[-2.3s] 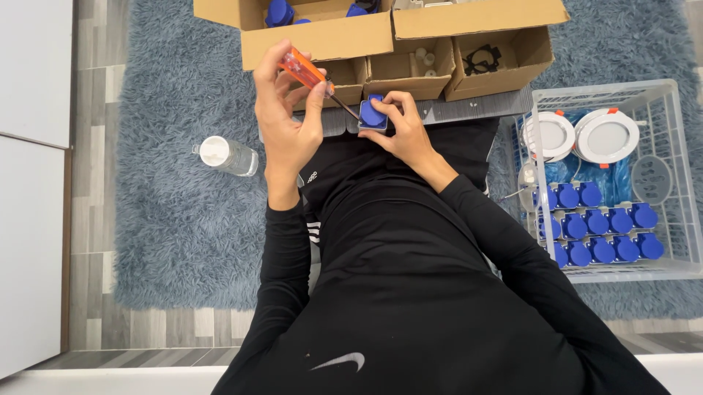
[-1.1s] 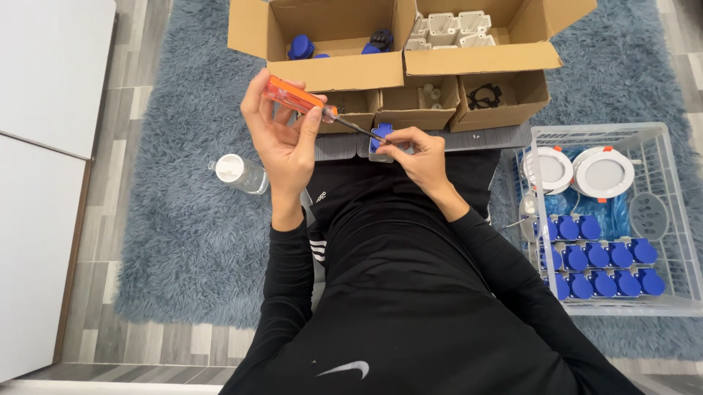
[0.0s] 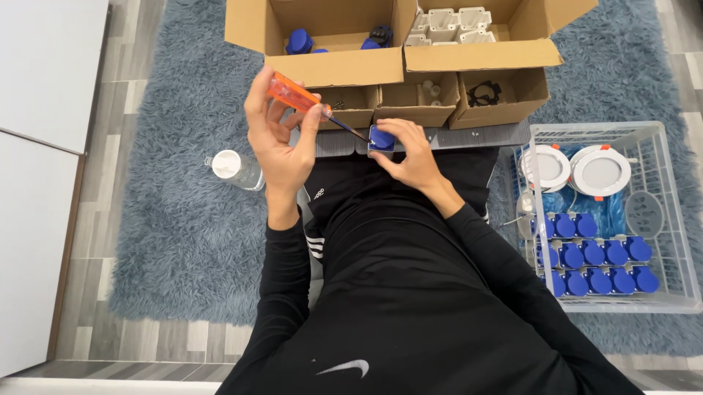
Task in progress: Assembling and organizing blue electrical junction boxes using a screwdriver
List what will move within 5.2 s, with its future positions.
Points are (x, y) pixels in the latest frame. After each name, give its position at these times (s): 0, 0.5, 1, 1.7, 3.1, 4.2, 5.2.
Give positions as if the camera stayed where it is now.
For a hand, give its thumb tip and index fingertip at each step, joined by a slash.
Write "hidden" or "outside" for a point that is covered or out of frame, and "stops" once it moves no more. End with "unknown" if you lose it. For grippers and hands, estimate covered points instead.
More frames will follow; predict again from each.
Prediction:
orange-handled screwdriver: (311, 105) (324, 104) (328, 100) (364, 103) (356, 103) (363, 110) (371, 110)
left hand: (321, 110)/(270, 69) (336, 108)/(296, 70) (342, 109)/(309, 71) (370, 106)/(372, 71) (373, 108)/(361, 68) (361, 107)/(373, 78) (385, 119)/(382, 82)

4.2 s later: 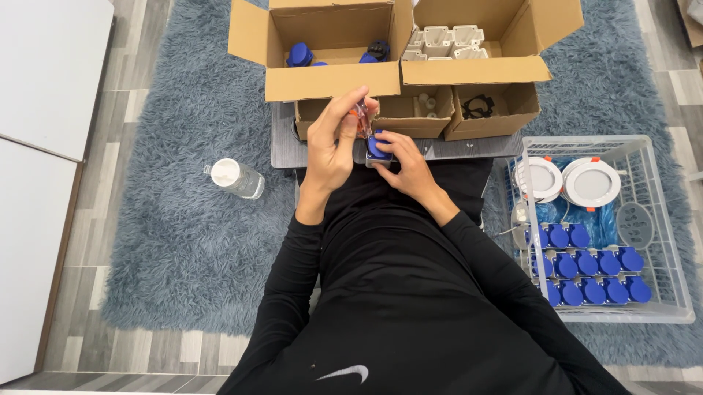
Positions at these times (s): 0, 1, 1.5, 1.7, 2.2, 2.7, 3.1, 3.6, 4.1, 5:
orange-handled screwdriver: (360, 116) (368, 117) (365, 119) (367, 116) (358, 117) (363, 117) (363, 117) (364, 114) (356, 100) (262, 141)
junction box with blue cap: (380, 148) (380, 150) (380, 149) (380, 148) (379, 148) (379, 149) (380, 148) (381, 147) (380, 139) (373, 111)
left hand: (358, 114)/(370, 87) (380, 126)/(378, 90) (384, 129)/(375, 92) (370, 120)/(378, 92) (359, 117)/(371, 85) (360, 117)/(374, 88) (364, 117)/(375, 87) (375, 121)/(373, 90) (370, 108)/(360, 69) (277, 127)/(267, 125)
right hand: (371, 161)/(375, 145) (371, 162)/(377, 144) (371, 161)/(377, 144) (371, 162)/(375, 144) (371, 161)/(375, 144) (371, 162)/(376, 145) (371, 161)/(376, 144) (377, 165)/(379, 145) (374, 154)/(378, 136) (528, 105)/(524, 110)

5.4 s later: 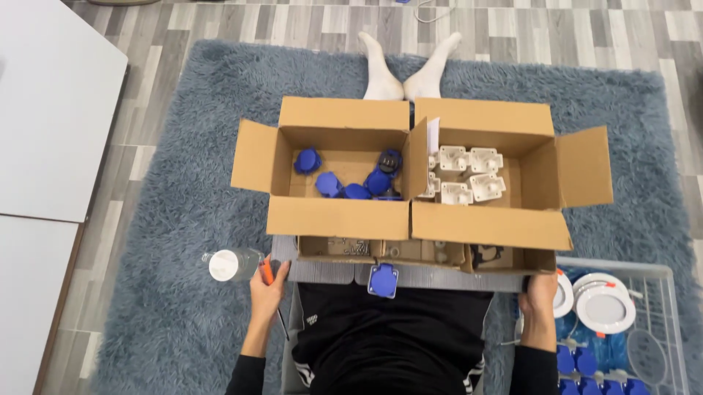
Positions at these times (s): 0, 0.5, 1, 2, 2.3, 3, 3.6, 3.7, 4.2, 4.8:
orange-handled screwdriver: (268, 275) (265, 274) (267, 257) (299, 313) (283, 334) (364, 389) (456, 364) (453, 346) (521, 335) (608, 290)
gray lap table: (406, 275) (408, 267) (413, 255) (396, 252) stops
left hand: (288, 266)/(277, 257) (286, 259)/(277, 247) (286, 248)/(277, 237) (305, 316)/(288, 306) (295, 344)/(291, 316) outside/(353, 390) outside/(424, 382) (394, 376)/(403, 363) (259, 250)/(262, 246) (233, 269)/(230, 264)
right hand: (538, 256)/(539, 244) (529, 253)/(530, 248) (539, 234)/(536, 231) (599, 316)/(582, 297) (512, 347)/(494, 324) outside/(389, 373) (482, 348)/(498, 326) (476, 331)/(488, 309) (552, 330)/(576, 302) (640, 255)/(638, 220)

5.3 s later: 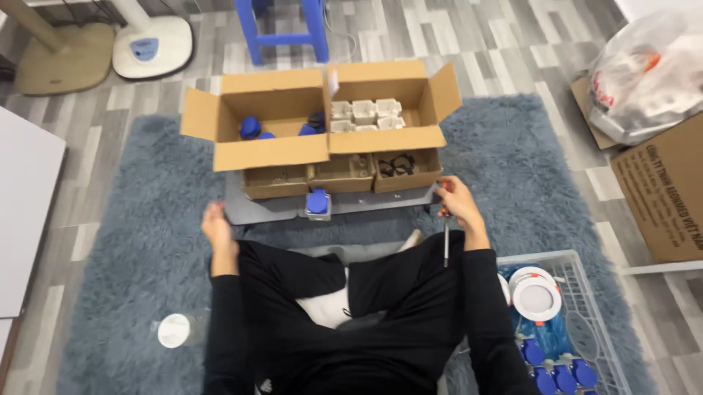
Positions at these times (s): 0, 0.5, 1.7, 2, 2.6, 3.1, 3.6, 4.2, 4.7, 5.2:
orange-handled screwdriver: (446, 208) (459, 224) (315, 161) (307, 164) (317, 158) (340, 148) (355, 157) (351, 161) (359, 161) (356, 167)
gray lap table: (338, 202) (339, 214) (320, 193) stops
left hand: (214, 203)/(222, 202) (228, 216)/(226, 206) (223, 202)/(214, 194) (208, 195)/(200, 189) (240, 178)/(234, 165) (272, 168)/(273, 160) (270, 173)/(271, 169) (271, 174)/(270, 170) (296, 204)/(292, 187) (320, 219)/(309, 196)
right hand: (436, 188)/(438, 179) (439, 204)/(444, 195) (328, 160)/(336, 144) (301, 172)/(309, 155) (328, 161)/(334, 145) (361, 142)/(372, 134) (385, 146)/(392, 140) (380, 155)/(388, 144) (370, 159)/(388, 121) (366, 167)/(377, 134)

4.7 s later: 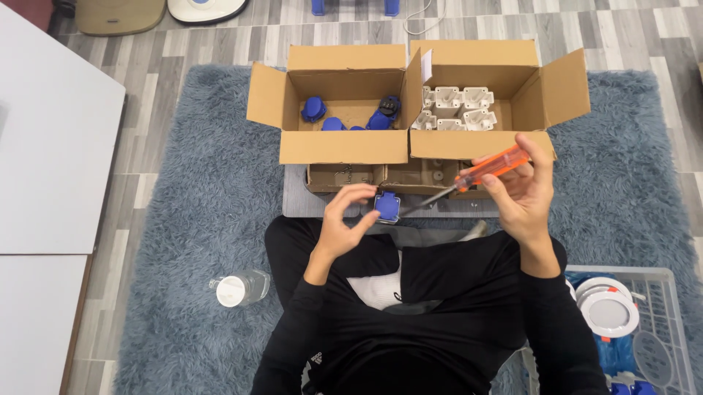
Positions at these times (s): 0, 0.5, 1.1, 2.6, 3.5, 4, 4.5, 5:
orange-handled screwdriver: (470, 178) (464, 184) (446, 185) (431, 192) (427, 196) (424, 191) (421, 198) (424, 200)
left hand: (380, 213)/(376, 194) (395, 221)/(384, 196) (404, 216)/(389, 192) stops
right hand: (483, 176)/(520, 134) (475, 184)/(501, 149) (451, 188)/(467, 155) (416, 189)/(427, 158) (416, 199)/(412, 169) (414, 194)/(411, 163) (428, 205)/(408, 178) (413, 208)/(406, 175)

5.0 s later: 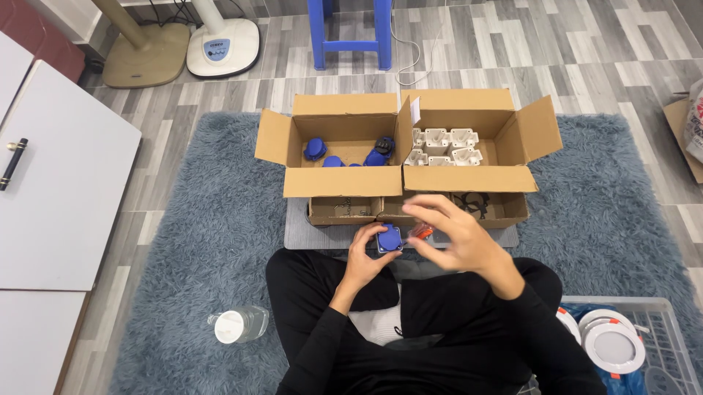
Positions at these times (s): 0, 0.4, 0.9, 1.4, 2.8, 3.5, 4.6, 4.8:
right hand: (411, 241)/(403, 209) (413, 228)/(405, 196) (423, 236)/(402, 206) (405, 232)/(407, 201) (406, 235)/(406, 204) (407, 230)/(410, 203) (428, 238)/(410, 202) (421, 231)/(411, 197)

